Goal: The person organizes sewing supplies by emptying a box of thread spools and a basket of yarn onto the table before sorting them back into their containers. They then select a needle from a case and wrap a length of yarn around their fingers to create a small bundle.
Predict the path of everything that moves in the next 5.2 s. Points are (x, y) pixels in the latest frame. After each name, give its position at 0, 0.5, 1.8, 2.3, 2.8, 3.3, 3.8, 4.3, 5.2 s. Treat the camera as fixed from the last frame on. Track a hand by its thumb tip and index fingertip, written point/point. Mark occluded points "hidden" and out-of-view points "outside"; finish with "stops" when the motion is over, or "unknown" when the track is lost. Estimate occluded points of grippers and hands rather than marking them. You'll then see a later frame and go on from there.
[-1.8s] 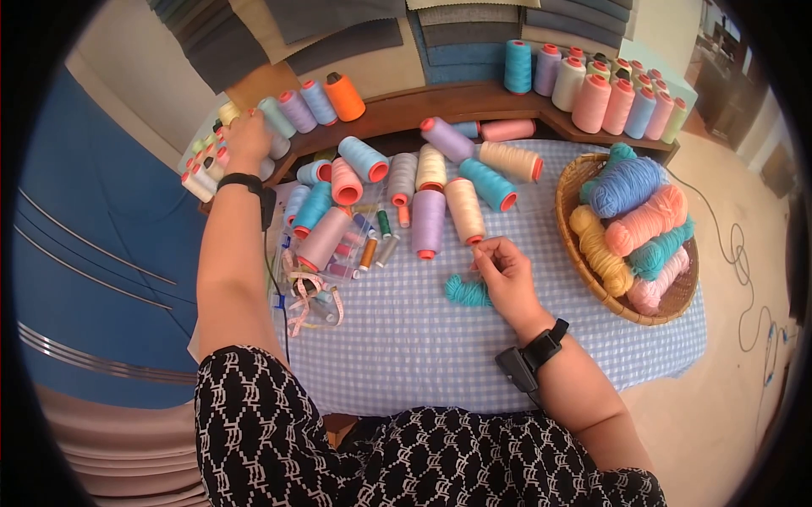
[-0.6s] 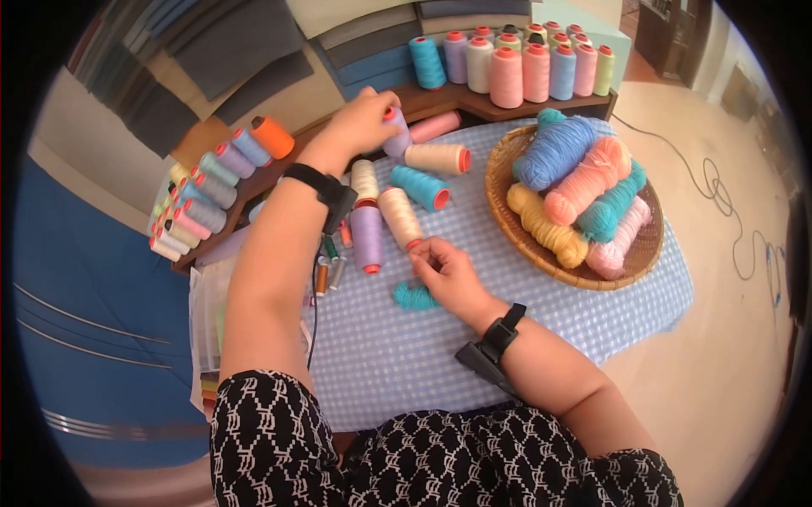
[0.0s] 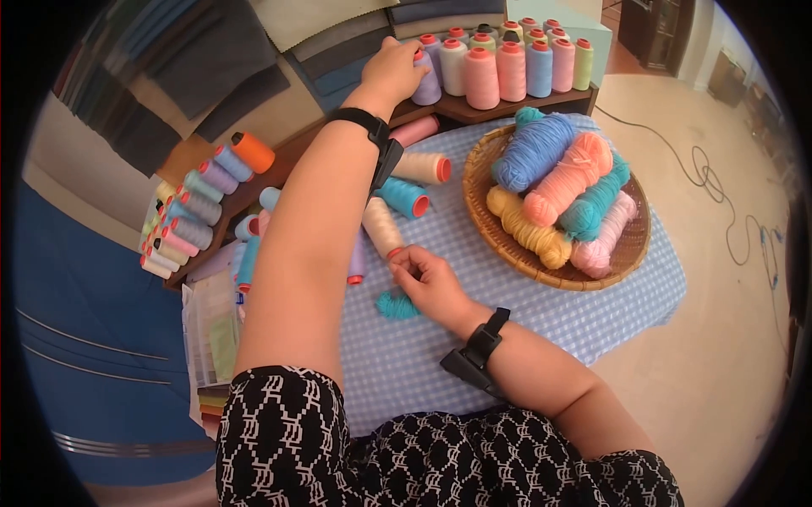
beige thread cone: (421, 167) (421, 167) (373, 89) (378, 77) stops
light blue thread cone: (270, 198) (270, 198) (270, 198) (270, 198) (270, 198) (293, 210) (326, 111) (348, 91) (347, 90)
turquoise thread cone: (403, 196) (403, 196) (403, 196) (403, 196) (403, 196) (403, 196) (403, 196) (403, 196) (399, 165)
left hand: (427, 71)/(418, 50) (424, 77)/(411, 45) (376, 94)/(360, 70) (378, 82)/(359, 54) (286, 163)/(268, 163) (304, 202)/(269, 178) (335, 109)/(312, 102) (357, 96)/(330, 87) (396, 191)/(399, 152)

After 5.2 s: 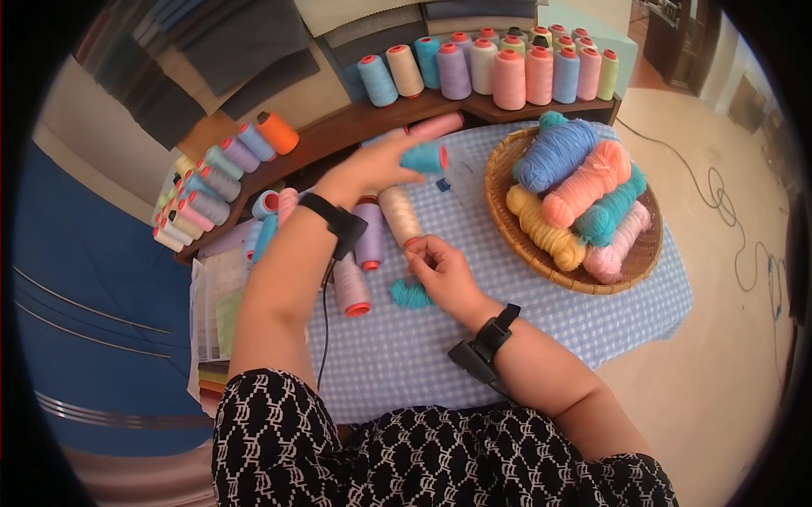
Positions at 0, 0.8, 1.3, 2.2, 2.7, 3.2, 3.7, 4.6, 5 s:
turquoise thread cone: (422, 157) (348, 94) stops
pink thread cone: (288, 203) hidden hidden (263, 217) (249, 316) (259, 320) (277, 171) (307, 116) (308, 115)
left hand: (418, 182)/(425, 144) (352, 94)/(336, 68) (351, 94)/(324, 75) (297, 211)/(271, 197) (319, 274)/(298, 240) (341, 288)/(299, 254) (339, 276)/(309, 251) (341, 275)/(328, 254) (347, 286)/(325, 262)
right hand: (407, 257)/(406, 254) (407, 257)/(406, 254) (407, 257)/(405, 254) (403, 266)/(404, 265) (388, 344)/(387, 341) (320, 298)/(324, 262) (317, 162)/(332, 142) (326, 121)/(338, 107) (331, 118)/(340, 113)

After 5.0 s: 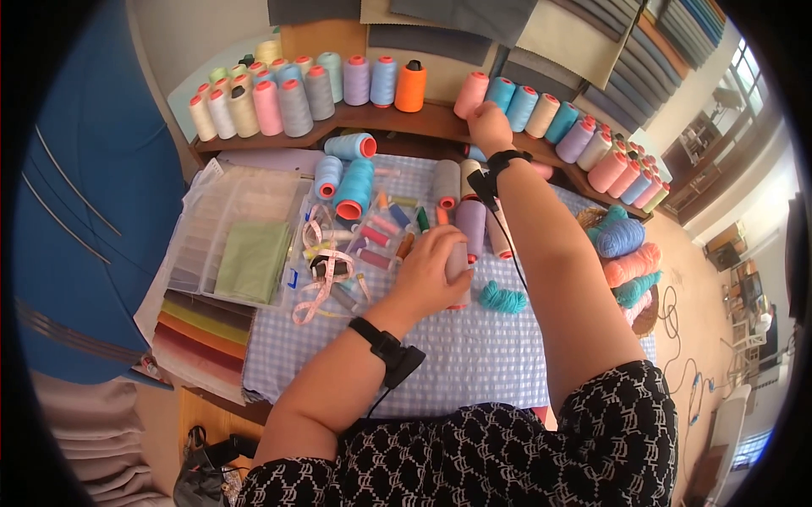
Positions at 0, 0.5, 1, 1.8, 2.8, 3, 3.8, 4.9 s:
dusty mauve thread cone: (455, 266) (464, 276) (496, 188) (444, 96) stops
light blue thread cone: (350, 147) (350, 147) (350, 147) (350, 147) (351, 143) (371, 127) (555, 127) (556, 129)
left hand: (468, 271)/(464, 239) (478, 281)/(462, 217) (474, 270)/(460, 230) (472, 273)/(457, 274) stops
right hand: (472, 112)/(479, 112) (463, 255)/(469, 231) (515, 176)/(518, 152) (443, 80)/(451, 70) (354, 146)/(374, 136) (386, 123)/(389, 131) (566, 133)/(549, 128) (542, 144)/(572, 137)

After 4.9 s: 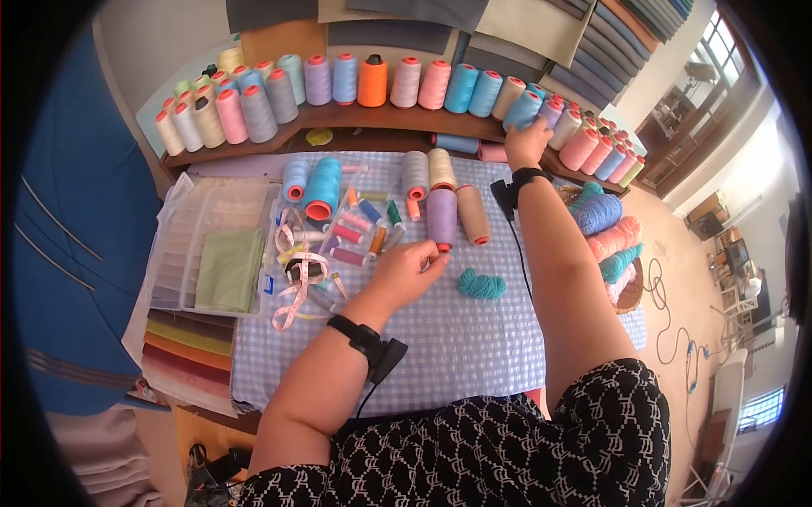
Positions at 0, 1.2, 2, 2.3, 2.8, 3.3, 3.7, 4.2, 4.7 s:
beige thread cone: (472, 214) (499, 189) (498, 110) stops
turquoise thread cone: (322, 188) (322, 188) (322, 188) (322, 188) (322, 188) (333, 171) (470, 94) (478, 102) (478, 103)
left hand: (447, 260)/(434, 263) (446, 261)/(434, 264) (445, 260)/(433, 263) (448, 262)/(435, 265) (350, 167)/(325, 150) (361, 174)/(335, 154) (491, 98)/(462, 70) (491, 108)/(470, 79) (420, 153)/(423, 137)
right hand: (510, 127)/(540, 118) (506, 166)/(516, 164) (500, 96)/(512, 82) (500, 120)/(519, 105) (498, 222)/(497, 220) (492, 228)/(490, 227) stops

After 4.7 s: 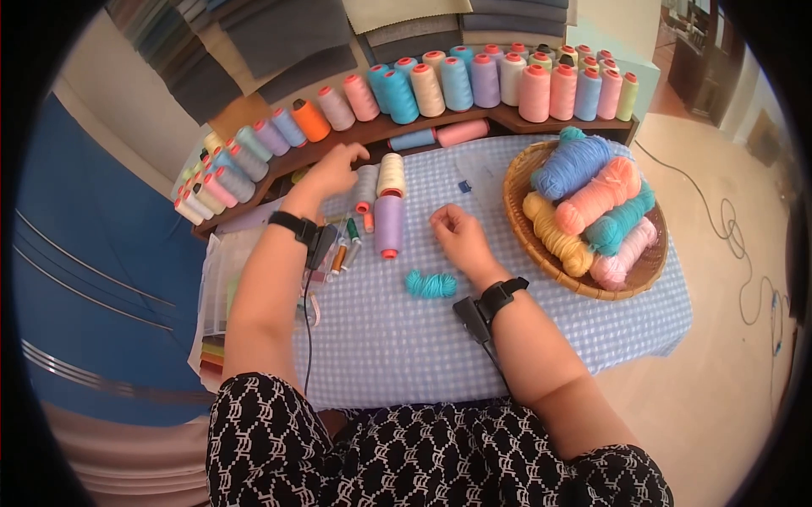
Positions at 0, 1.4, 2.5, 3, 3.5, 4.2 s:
grey thread cone: (365, 188) (375, 106) stops
cream thread cone: (391, 175) (391, 175) (364, 130) (338, 113) (345, 114) (345, 114)
lavender thread cone: (388, 226) (388, 226) (388, 226) (388, 226) (388, 226) (393, 207)
left hand: (357, 169)/(359, 153) (375, 94)/(361, 78) (345, 130)/(372, 133) (351, 121)/(331, 116) (355, 129)/(331, 120) (378, 204)/(397, 189)

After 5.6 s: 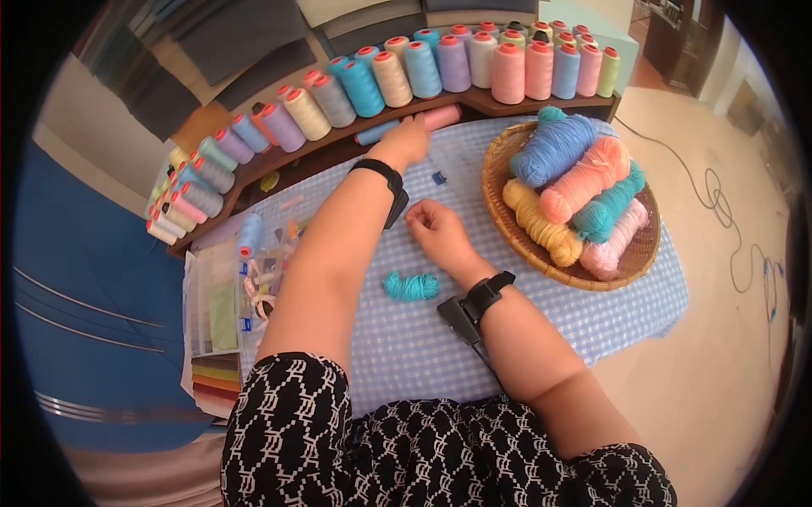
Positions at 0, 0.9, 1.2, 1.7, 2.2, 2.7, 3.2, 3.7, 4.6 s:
pink thread cone: (438, 118) (348, 139) (251, 155) (262, 138) stops
pale blue thread cone: (250, 234) (250, 234) (250, 234) (250, 234) (250, 234) (248, 231) (253, 229) (254, 221) (239, 153)
left hand: (426, 134)/(418, 116) (342, 146)/(325, 123) (248, 151)/(233, 139) (260, 131)/(245, 126) (238, 168)/(231, 162) (260, 244)/(244, 221) (259, 241)/(241, 224) (256, 226)/(244, 215) (247, 151)/(230, 139)

